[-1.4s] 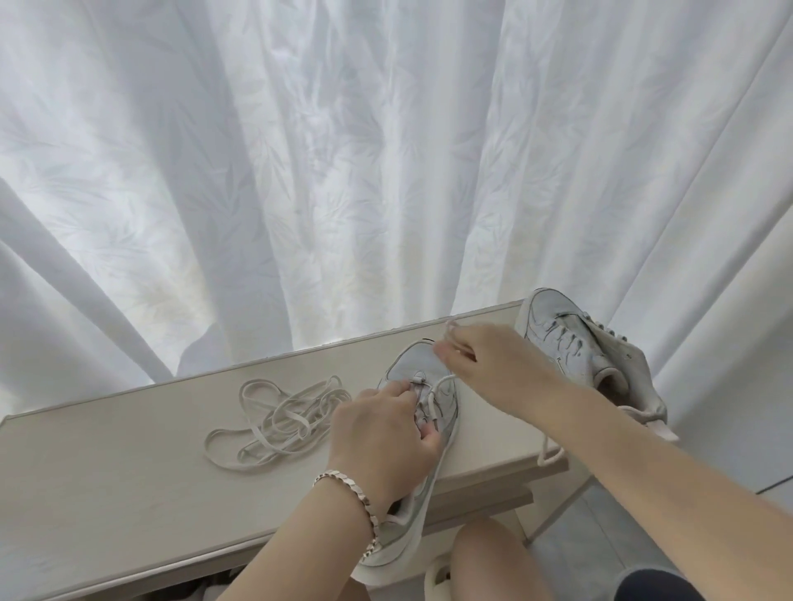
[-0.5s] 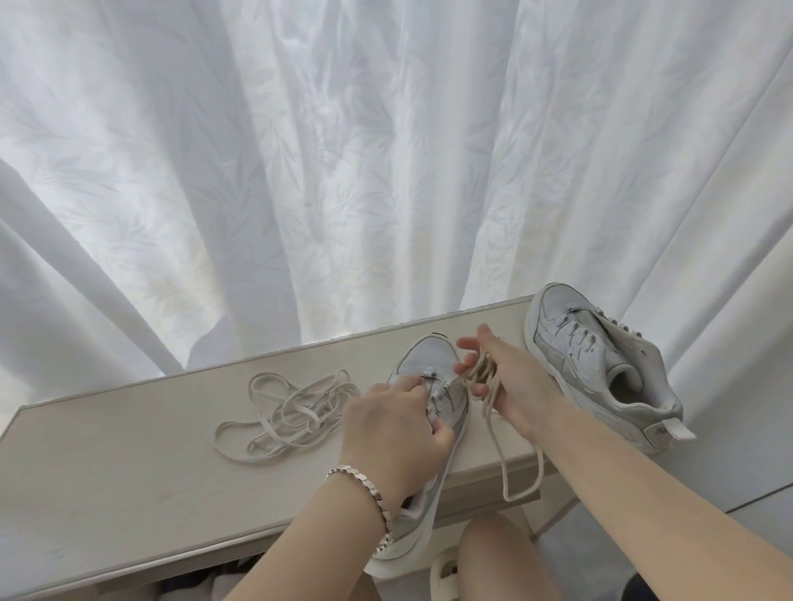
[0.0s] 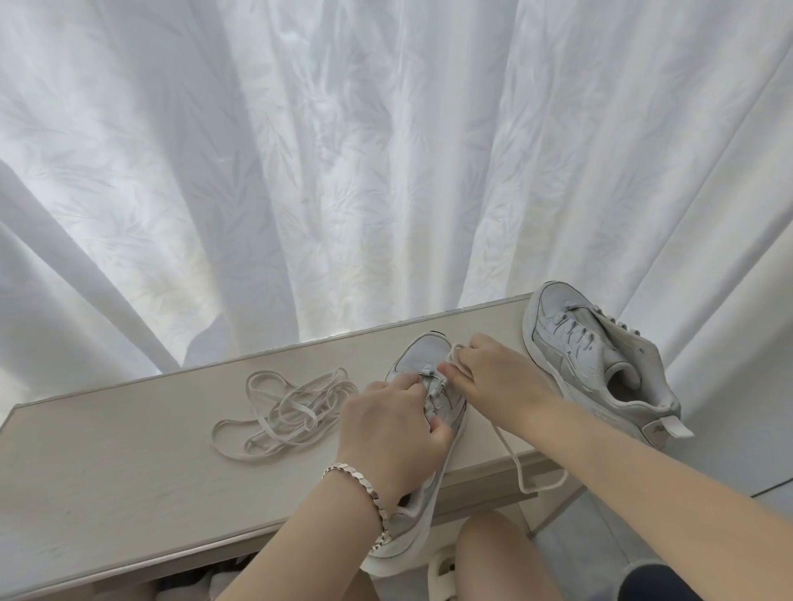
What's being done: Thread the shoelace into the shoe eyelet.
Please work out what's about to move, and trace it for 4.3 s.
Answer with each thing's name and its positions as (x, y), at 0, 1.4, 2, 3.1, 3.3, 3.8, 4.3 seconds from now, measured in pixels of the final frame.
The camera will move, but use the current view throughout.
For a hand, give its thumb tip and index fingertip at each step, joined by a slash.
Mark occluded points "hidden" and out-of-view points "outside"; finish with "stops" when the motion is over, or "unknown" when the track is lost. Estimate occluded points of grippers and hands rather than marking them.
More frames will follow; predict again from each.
worn off-white shoelace: (502, 436) (473, 465) (490, 455) (469, 468) (469, 456) (514, 361) (510, 388)
left hand: (435, 417)/(425, 429) (439, 401)/(431, 409) (436, 402)/(436, 379) (450, 408)/(439, 395) (445, 403)/(443, 382) (496, 365)/(489, 308) (504, 359)/(477, 335)
right hand: (436, 356)/(460, 375) (452, 350)/(462, 366) (449, 345)/(479, 374) (473, 365)/(477, 375) (474, 358)/(483, 369) (502, 287)/(502, 303) (507, 346)/(493, 382)

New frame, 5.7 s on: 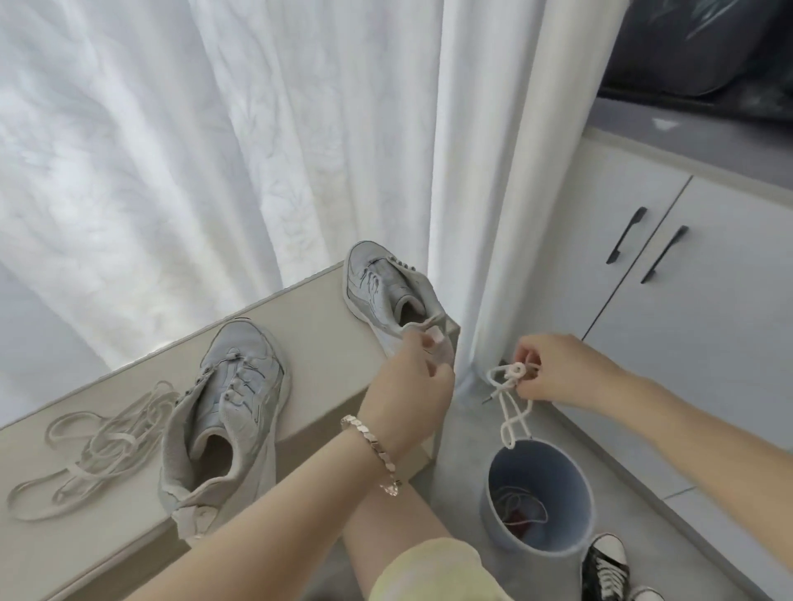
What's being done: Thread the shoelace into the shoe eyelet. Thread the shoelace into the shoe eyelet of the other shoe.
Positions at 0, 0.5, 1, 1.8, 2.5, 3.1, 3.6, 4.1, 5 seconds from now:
white and gray sneaker: (227, 425) (227, 425) (217, 437) (239, 406) stops
worn off-white shoelace: (509, 397) (520, 513) hidden hidden hidden hidden hidden hidden hidden
flat white shoelace: (111, 444) (111, 444) (115, 443) (121, 441) (46, 431) (230, 330) (212, 348) (182, 303) (140, 307)
flat white shoelace: (81, 466) (81, 466) (81, 466) (96, 464) outside (52, 490) outside stops
left hand: (445, 356)/(442, 339) (351, 382)/(367, 379) (206, 402)/(191, 402) (60, 467)/(62, 474) (1, 345)/(5, 349) outside (193, 392)/(185, 365) (202, 403)/(197, 379) outside
right hand: (509, 386)/(511, 374) (529, 406)/(525, 397) (242, 383)/(261, 357) (247, 390)/(254, 356) outside/(28, 379) (239, 195)/(255, 189) (123, 234)/(171, 238) (112, 327)/(134, 328) (249, 241)/(242, 238)

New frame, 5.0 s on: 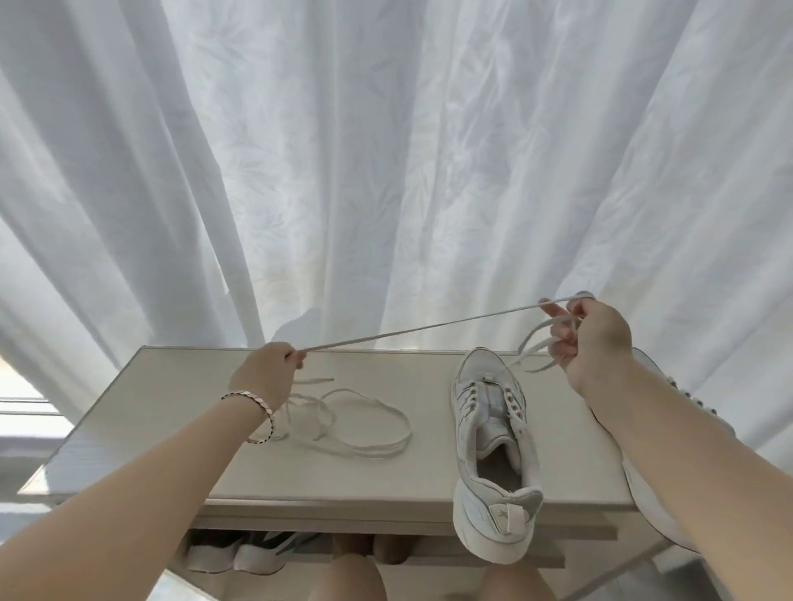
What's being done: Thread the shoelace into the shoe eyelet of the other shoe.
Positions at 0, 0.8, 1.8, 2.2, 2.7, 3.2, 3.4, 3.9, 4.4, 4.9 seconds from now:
white and gray sneaker: (494, 450) (494, 450) (494, 450) (494, 450) (499, 475) (495, 484) (500, 486) stops
flat white shoelace: (452, 322) (549, 347) (566, 421) (575, 436) (548, 449) (547, 470) (581, 441) (583, 438) (557, 478) (579, 435)
left hand: (300, 345)/(302, 368) (486, 341)/(473, 374) (572, 375)/(536, 394) (513, 367)/(499, 367) (464, 414)/(469, 397) (466, 431)/(486, 407) (477, 436)/(493, 421) (480, 443)/(503, 415) (475, 435)/(473, 394) (478, 437)/(475, 394)
right hand: (565, 311)/(574, 309) (565, 330)/(576, 372) (553, 404)/(529, 396) (540, 381)/(544, 396) (512, 389)/(516, 396) (483, 400)/(487, 411) (481, 401)/(482, 412) (482, 406)/(484, 415) (497, 412)/(484, 418) (483, 403)/(469, 403)

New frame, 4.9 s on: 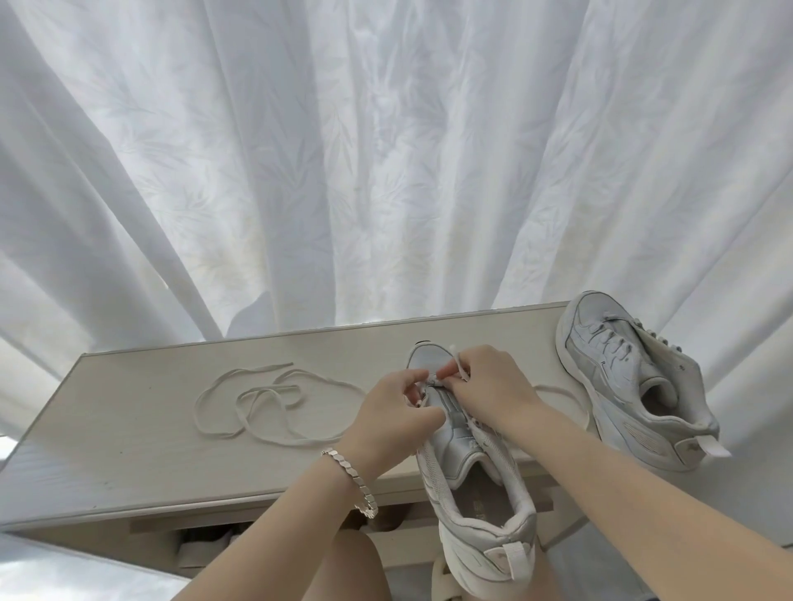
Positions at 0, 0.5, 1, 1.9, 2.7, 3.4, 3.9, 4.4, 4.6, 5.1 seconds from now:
white and gray sneaker: (467, 459) (468, 460) (465, 456) (461, 432) (479, 434) (504, 438) stops
flat white shoelace: (545, 390) (474, 370) (450, 377) (413, 374) (434, 325) (542, 399) (476, 356) (482, 358) (475, 354) (453, 340)
left hand: (439, 407)/(436, 362) (441, 381)/(422, 378) (391, 354)/(398, 360) (401, 312)/(394, 304) (393, 255)/(399, 269) (431, 297)/(429, 302) (376, 338)/(397, 333) (425, 331)/(417, 358) (429, 311)/(432, 321) (467, 185)/(507, 196)
right hand: (446, 370)/(432, 372) (442, 384)/(437, 372) (444, 385)/(438, 365) (466, 358)/(459, 352) (470, 363)/(465, 360) (603, 285)/(647, 314) (484, 352)/(484, 357) (514, 369)/(515, 378) (510, 345)/(505, 354) (495, 321)/(483, 322)

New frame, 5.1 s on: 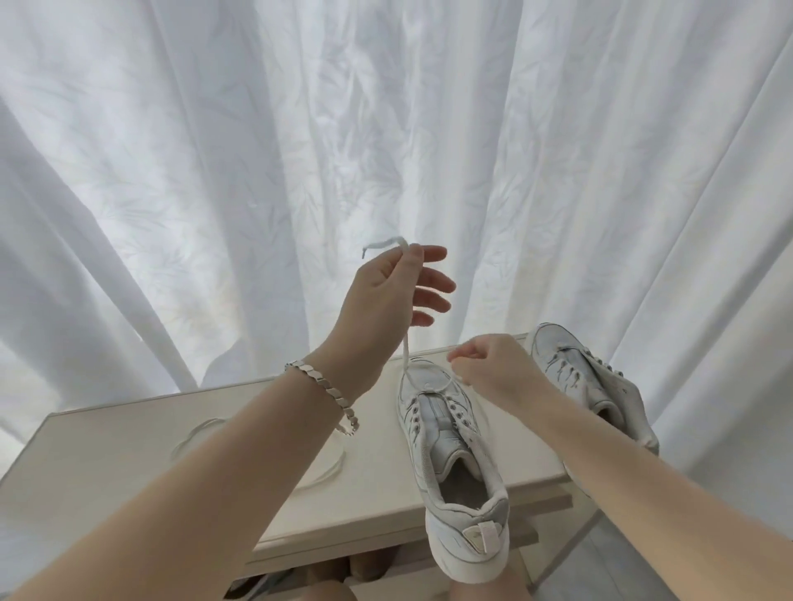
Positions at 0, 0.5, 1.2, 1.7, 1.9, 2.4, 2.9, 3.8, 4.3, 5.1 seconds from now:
flat white shoelace: (415, 378) (397, 387) (450, 356) (428, 380) (462, 369) (447, 429) (454, 422) (437, 466) (439, 458) (434, 465)
left hand: (415, 244)/(450, 252) (395, 276)/(429, 283) (458, 294)/(486, 308) (445, 306)/(460, 332) (443, 373)/(454, 401) (391, 380)/(416, 387) (460, 405)/(463, 442) (460, 367)/(475, 390) (451, 365)/(453, 379) (460, 369)/(468, 378)
right hand: (454, 357)/(444, 359) (441, 373)/(454, 390) (444, 371)/(448, 413) (469, 316)/(429, 343) (485, 296)/(461, 304) (490, 336)/(469, 336) (471, 358)/(451, 365) (441, 388)/(423, 408) (474, 388)/(447, 383) (453, 392)/(433, 396)

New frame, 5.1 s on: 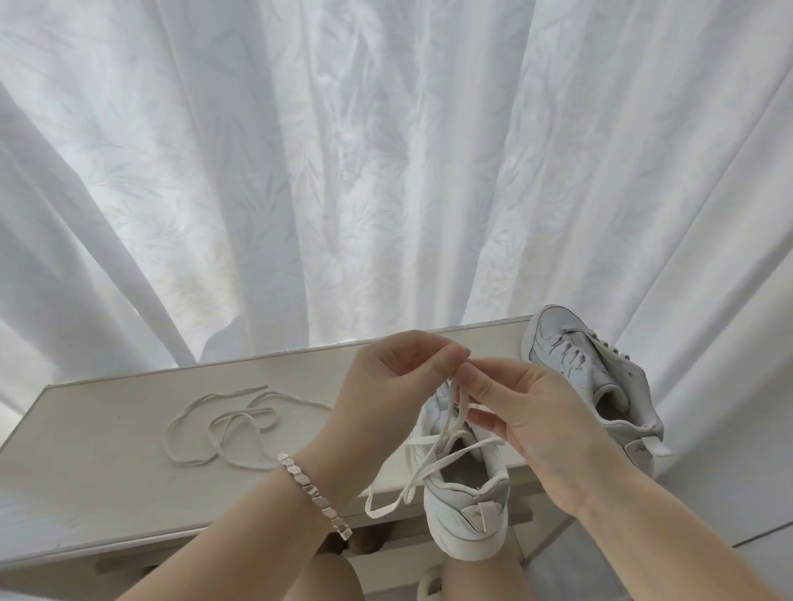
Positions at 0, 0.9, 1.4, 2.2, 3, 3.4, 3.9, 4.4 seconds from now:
flat white shoelace: (436, 446) (469, 340) (451, 355) (432, 317) (456, 309) (459, 305) (469, 308) (470, 295)
left hand: (465, 349)/(474, 358) (418, 378)/(435, 409) (443, 289)/(462, 300) (419, 232)/(436, 239) (444, 385)/(448, 345) (463, 346)/(474, 343) (450, 351)/(454, 361) (431, 332)/(444, 353)
right hand: (457, 372)/(436, 376) (542, 253)/(535, 257) (449, 311)/(438, 323) (427, 368)/(434, 386) (460, 271)/(452, 271) (454, 289)/(446, 289) (476, 271)/(469, 272) (543, 251)/(526, 252)

